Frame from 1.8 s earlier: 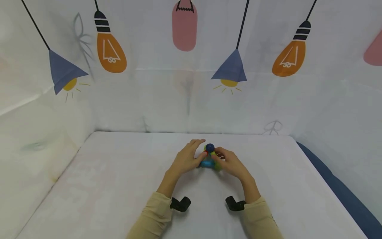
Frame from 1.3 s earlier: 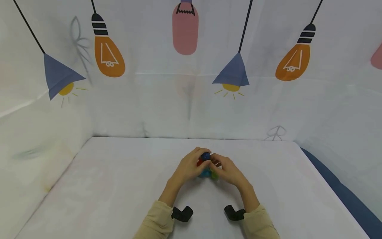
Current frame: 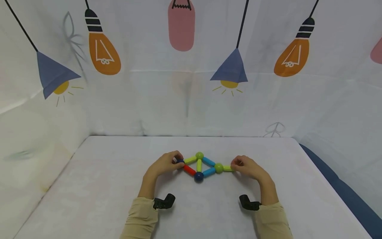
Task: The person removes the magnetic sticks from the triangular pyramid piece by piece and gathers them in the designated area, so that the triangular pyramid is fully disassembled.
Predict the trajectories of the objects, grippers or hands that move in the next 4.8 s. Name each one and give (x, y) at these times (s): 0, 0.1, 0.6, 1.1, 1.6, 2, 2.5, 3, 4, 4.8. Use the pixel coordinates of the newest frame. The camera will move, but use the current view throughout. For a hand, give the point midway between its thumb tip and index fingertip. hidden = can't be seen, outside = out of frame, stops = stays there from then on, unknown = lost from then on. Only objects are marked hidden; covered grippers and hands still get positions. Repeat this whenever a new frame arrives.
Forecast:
dark blue magnetic ball: (180, 162) (182, 163) (193, 169) (193, 169) (193, 174) (193, 173) (192, 173) (185, 154) (177, 147) (177, 147)
dark blue magnetic ball: (199, 177) (202, 177) (213, 181) (213, 182) (215, 183) (214, 183) hidden hidden (210, 182) (209, 181)
green magnetic ball: (199, 156) (202, 156) hidden hidden hidden hidden (211, 161) stops
green magnetic ball: (218, 168) (222, 168) (233, 168) (233, 169) (235, 171) (235, 171) (235, 171) (235, 171) hidden hidden
red magnetic stick: (189, 170) (192, 171) (202, 175) (203, 175) (204, 178) (203, 178) (201, 177) stops
lime green magnetic stick: (190, 160) (192, 161) (203, 163) stops
lime green magnetic stick: (199, 166) (202, 166) hidden hidden hidden hidden hidden hidden (211, 165) (210, 165)
lime green magnetic stick: (228, 169) (230, 168) (242, 170) (243, 170) (245, 174) stops
light blue magnetic stick: (209, 162) (211, 162) hidden hidden hidden hidden (223, 166) (223, 166) hidden hidden
light blue magnetic stick: (209, 173) (212, 173) hidden hidden hidden hidden hidden hidden (218, 177) (217, 177)
left hand: (184, 164) (186, 166) (195, 171) (195, 172) (195, 176) (195, 176) (194, 176) (186, 155) (197, 161) (205, 183)
right hand: (233, 167) (231, 163) (203, 165) (202, 167) (203, 166) (203, 167) (201, 181) (200, 182) (210, 183) (208, 183)

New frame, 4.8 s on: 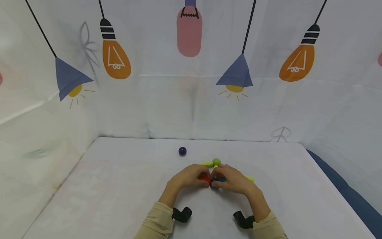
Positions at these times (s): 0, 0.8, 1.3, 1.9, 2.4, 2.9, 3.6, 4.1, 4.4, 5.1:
dark blue magnetic ball: (214, 183) (214, 185) (215, 187) (215, 187) (218, 192) (218, 193) stops
green magnetic ball: (217, 162) (217, 162) (217, 162) (215, 164) (213, 169) (213, 169) stops
red magnetic stick: (205, 179) (183, 166) (169, 161) stops
lime green magnetic stick: (207, 163) (207, 163) (207, 163) (207, 163) (206, 173) (200, 172) (169, 164) stops
lime green magnetic stick: (215, 167) (214, 169) (215, 172) (215, 172) (216, 180) (215, 180) (215, 180) (215, 180) (215, 180) (213, 183)
light blue magnetic stick: (221, 179) (222, 181) (224, 179) (222, 183) (225, 188) stops
left hand: (210, 185) (187, 170) (173, 165) (196, 165) (210, 175) (204, 175) (172, 167) (171, 169) (173, 167) (215, 172)
right hand: (213, 185) (213, 187) (214, 183) (215, 168) (215, 170) (216, 171) (218, 174) (218, 174) (218, 174) (213, 175)

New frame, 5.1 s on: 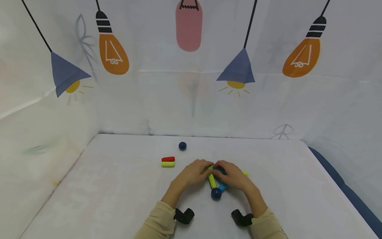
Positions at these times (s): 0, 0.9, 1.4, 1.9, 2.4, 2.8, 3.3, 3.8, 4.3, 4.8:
dark blue magnetic ball: (216, 194) (217, 192) (216, 193) (217, 189) (219, 184) (218, 187) (215, 186) (212, 182) (211, 179) (209, 180)
green magnetic ball: (210, 169) (201, 172) (201, 171) (198, 167) (172, 147) stops
lime green magnetic stick: (213, 181) (208, 182) (207, 179) (206, 183) (208, 182) (208, 180) (205, 180) (203, 177) (202, 179) (200, 178)
light blue magnetic stick: (223, 187) (223, 186) hidden hidden hidden hidden hidden hidden hidden (218, 178)
left hand: (215, 170) (205, 175) (204, 175) (201, 170) (175, 148) (173, 146) (174, 144) (200, 166) (205, 180) (202, 181)
right hand: (213, 173) (215, 170) (207, 185) (207, 186) (211, 190) (212, 188) (208, 187) (206, 184) (206, 183) (209, 181)

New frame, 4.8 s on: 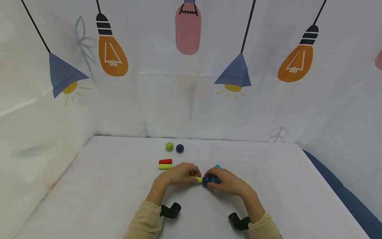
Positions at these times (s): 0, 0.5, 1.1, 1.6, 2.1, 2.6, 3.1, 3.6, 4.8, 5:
dark blue magnetic ball: (207, 181) (205, 181) (206, 181) (206, 181) (204, 181) (203, 180) (199, 169) (195, 148) (194, 152) (194, 152)
lime green magnetic stick: (198, 180) (193, 177) (166, 169) stops
lime green magnetic stick: (244, 181) (246, 183) hidden hidden hidden hidden hidden hidden (232, 176) (224, 171)
light blue magnetic stick: (218, 167) (218, 167) hidden hidden hidden hidden (214, 169) (213, 169) (206, 175) (205, 178)
light blue magnetic stick: (215, 180) (214, 180) (217, 179) (216, 179) (214, 180) (214, 180) (212, 182) (210, 183) (208, 186) (210, 189)
left hand: (199, 183) (195, 181) (168, 171) (167, 172) (198, 180) (207, 185) (202, 174) (197, 151) (211, 180) (208, 182)
right hand: (207, 183) (207, 183) (212, 180) (211, 183) (209, 183) (210, 183) (208, 187) (206, 188) (207, 189) (209, 191)

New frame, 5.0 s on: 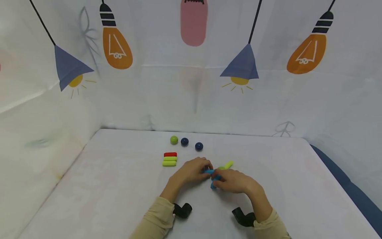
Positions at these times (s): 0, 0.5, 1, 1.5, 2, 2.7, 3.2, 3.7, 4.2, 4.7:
green magnetic ball: (221, 169) (214, 173) (215, 172) (215, 171) (215, 173) stops
lime green magnetic stick: (229, 165) (208, 163) (208, 164) (209, 163) (210, 166) (207, 165) (207, 165) (207, 165) (206, 170) (203, 177)
light blue magnetic stick: (209, 172) (204, 172) (207, 174) (207, 174) (204, 172) (176, 167) (175, 168) stops
light blue magnetic stick: (215, 183) (219, 178) (223, 174) stops
left hand: (212, 175) (204, 178) (207, 178) (211, 177) (207, 175) (175, 170) (173, 169) (187, 164) (207, 175) (205, 179)
right hand: (213, 184) (220, 183) (218, 175) (216, 174) (215, 176) (215, 176) (216, 176) (215, 177) stops

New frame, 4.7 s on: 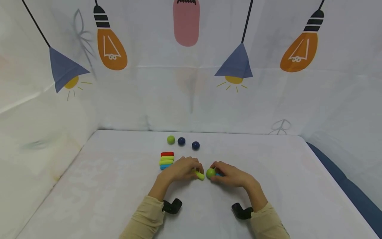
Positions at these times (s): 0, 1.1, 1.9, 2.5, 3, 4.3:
green magnetic ball: (211, 173) (211, 175) (211, 173) (208, 163) (210, 146) (204, 152)
lime green magnetic stick: (199, 175) (169, 171) stops
left hand: (201, 178) (166, 173) (214, 178) (212, 167) (213, 149) (214, 175)
right hand: (212, 179) (218, 181) (218, 180) (218, 181) (217, 180) (221, 174)

